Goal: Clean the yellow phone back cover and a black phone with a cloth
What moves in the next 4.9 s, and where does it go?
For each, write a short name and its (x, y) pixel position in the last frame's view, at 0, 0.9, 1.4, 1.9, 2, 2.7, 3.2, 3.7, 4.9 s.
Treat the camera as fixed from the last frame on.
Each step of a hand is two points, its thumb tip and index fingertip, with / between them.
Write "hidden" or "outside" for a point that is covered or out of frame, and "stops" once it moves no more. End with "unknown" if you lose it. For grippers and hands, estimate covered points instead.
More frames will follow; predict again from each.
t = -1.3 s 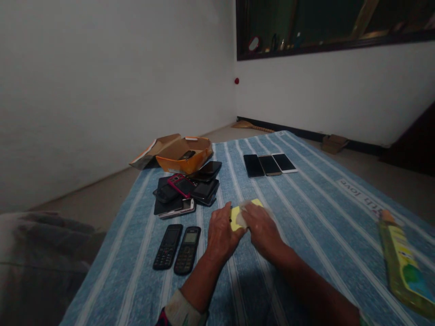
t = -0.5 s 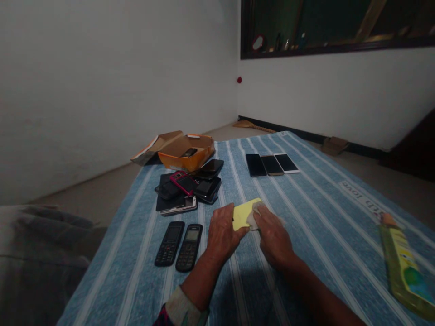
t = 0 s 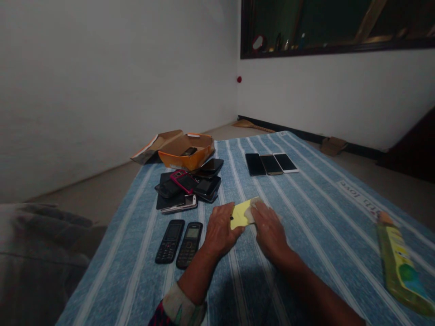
grayish-white cleaning cloth: (254, 212) (253, 200) (261, 214) (249, 213) (248, 214) (252, 212) (234, 225) (242, 222) (251, 215)
left hand: (240, 227)/(236, 205) (239, 226)/(233, 198) (240, 226)/(236, 204) (242, 225)/(238, 207) (243, 225)/(238, 209) (240, 228)/(235, 207) (227, 220)/(226, 205) (226, 221)/(227, 207) (226, 219)/(231, 207)
right hand: (261, 224)/(247, 210) (258, 203)/(247, 194) (266, 225)/(255, 211) (251, 222)/(243, 211) (253, 225)/(243, 215) (259, 222)/(248, 209) (241, 237)/(226, 223) (250, 236)/(235, 221) (256, 222)/(240, 217)

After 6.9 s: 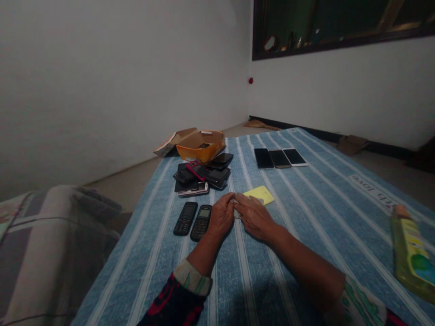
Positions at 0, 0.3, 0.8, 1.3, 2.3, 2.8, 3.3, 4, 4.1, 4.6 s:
grayish-white cleaning cloth: (239, 207) (240, 208) (241, 208) (242, 206) (250, 198) (239, 207) (253, 202) (249, 199) (253, 198) (249, 200)
left hand: (231, 201)/(236, 194) (231, 201)/(235, 193) (231, 200)/(235, 193) (230, 200)/(234, 193) (231, 200)/(234, 193) (231, 200)/(234, 193) (236, 205)/(244, 194) (239, 207)/(245, 202) (238, 207)/(243, 201) (233, 202)/(234, 192)
right hand: (241, 214)/(232, 207) (242, 213)/(232, 207) (244, 216)/(234, 209) (246, 212)/(235, 205) (253, 204)/(244, 197) (243, 214)/(233, 204) (242, 210)/(233, 201) (254, 205)/(244, 196) (257, 203)/(248, 194) (241, 212)/(233, 202)

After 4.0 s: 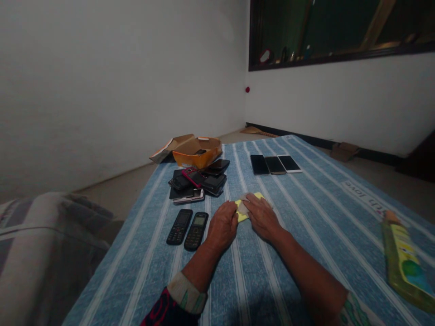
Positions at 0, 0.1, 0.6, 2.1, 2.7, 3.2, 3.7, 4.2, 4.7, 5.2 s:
grayish-white cleaning cloth: (245, 206) (249, 205) (246, 207) (239, 213) (254, 208) (239, 220) (244, 214) (235, 212) (246, 212) (247, 211)
left hand: (235, 215)/(241, 209) (234, 214)/(239, 209) (229, 209)/(230, 199) (230, 210)/(230, 200) (230, 211)/(233, 202) (230, 211)/(231, 201) (229, 212)/(231, 201) (228, 212)/(229, 202) stops
right hand: (250, 213)/(240, 203) (253, 210)/(245, 201) (237, 220)/(229, 209) (243, 220)/(234, 209) (258, 216)/(250, 205) (243, 229)/(234, 219) (243, 228)/(238, 216) (236, 230)/(223, 217) (234, 226)/(222, 214) (232, 223)/(222, 212)

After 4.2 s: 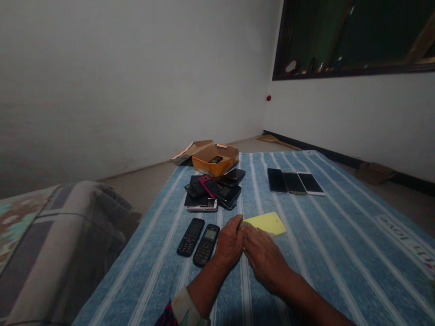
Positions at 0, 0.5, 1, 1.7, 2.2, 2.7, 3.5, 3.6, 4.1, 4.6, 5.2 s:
grayish-white cleaning cloth: (249, 229) (261, 231) (261, 230) (263, 233) (264, 234) (253, 227) (255, 230) (255, 230) (271, 222) (259, 232) (262, 235)
left hand: (242, 227)/(244, 216) (240, 227)/(241, 216) (239, 227)/(241, 216) (239, 228)/(241, 217) (240, 229)/(243, 219) (243, 233)/(245, 220) (257, 248)/(253, 228) (257, 248)/(253, 228) (257, 251)/(252, 228) (259, 252)/(253, 233) (262, 256)/(252, 235)
right hand: (249, 250)/(236, 233) (246, 243)/(235, 228) (245, 240)/(235, 225) (248, 245)/(237, 227) (248, 247)/(235, 233) (255, 233)/(248, 223) (260, 238)/(251, 227) (260, 238)/(251, 227) (272, 229)/(266, 220) (264, 241)/(256, 230) (269, 250)/(258, 235)

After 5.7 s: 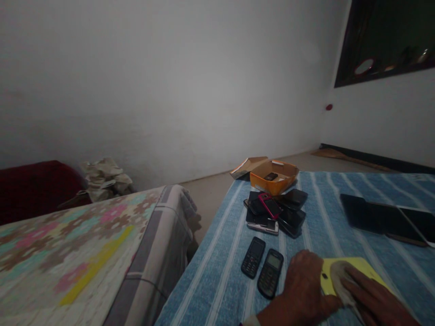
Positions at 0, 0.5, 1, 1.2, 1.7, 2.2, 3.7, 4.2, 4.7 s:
yellow phone: (349, 276) (350, 276) (345, 270) (345, 268) stops
grayish-white cleaning cloth: (343, 280) (341, 278) (339, 271) (356, 268) (337, 265) (339, 253) (383, 259) (332, 259) (362, 255)
left hand: (347, 308)/(327, 272) (341, 301)/(328, 272) (336, 293)/(327, 260) (332, 290)/(326, 257) (326, 279)/(313, 252) (326, 279)/(315, 247) (325, 277)/(323, 249) stops
right hand: (360, 301)/(338, 281) (362, 305)/(336, 280) (358, 296)/(330, 275) (373, 291)/(345, 266) (351, 288)/(325, 267) (347, 270)/(324, 247) (388, 255)/(368, 242) (329, 253)/(324, 246) (377, 259)/(354, 236)

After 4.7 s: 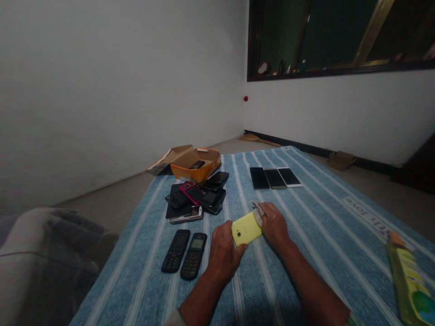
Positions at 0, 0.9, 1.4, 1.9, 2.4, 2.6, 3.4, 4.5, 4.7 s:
grayish-white cleaning cloth: (259, 215) (239, 230) (237, 231) (245, 224) (250, 222) (250, 222) (242, 218) (257, 212) (256, 212)
left hand: (239, 243)/(235, 223) (240, 241)/(237, 227) (237, 241)/(232, 217) (234, 239)/(232, 216) (234, 236)/(228, 214) (233, 236)/(227, 214) (239, 240)/(230, 214) (241, 243)/(236, 227) (240, 243)/(236, 226)
right hand: (266, 213)/(254, 203) (240, 226)/(235, 227) (239, 227)/(233, 229) (236, 232)/(230, 232) (232, 227)/(230, 231) (233, 224)/(230, 230) (248, 217)/(239, 214) (263, 211)/(254, 204) (262, 212)/(254, 205)

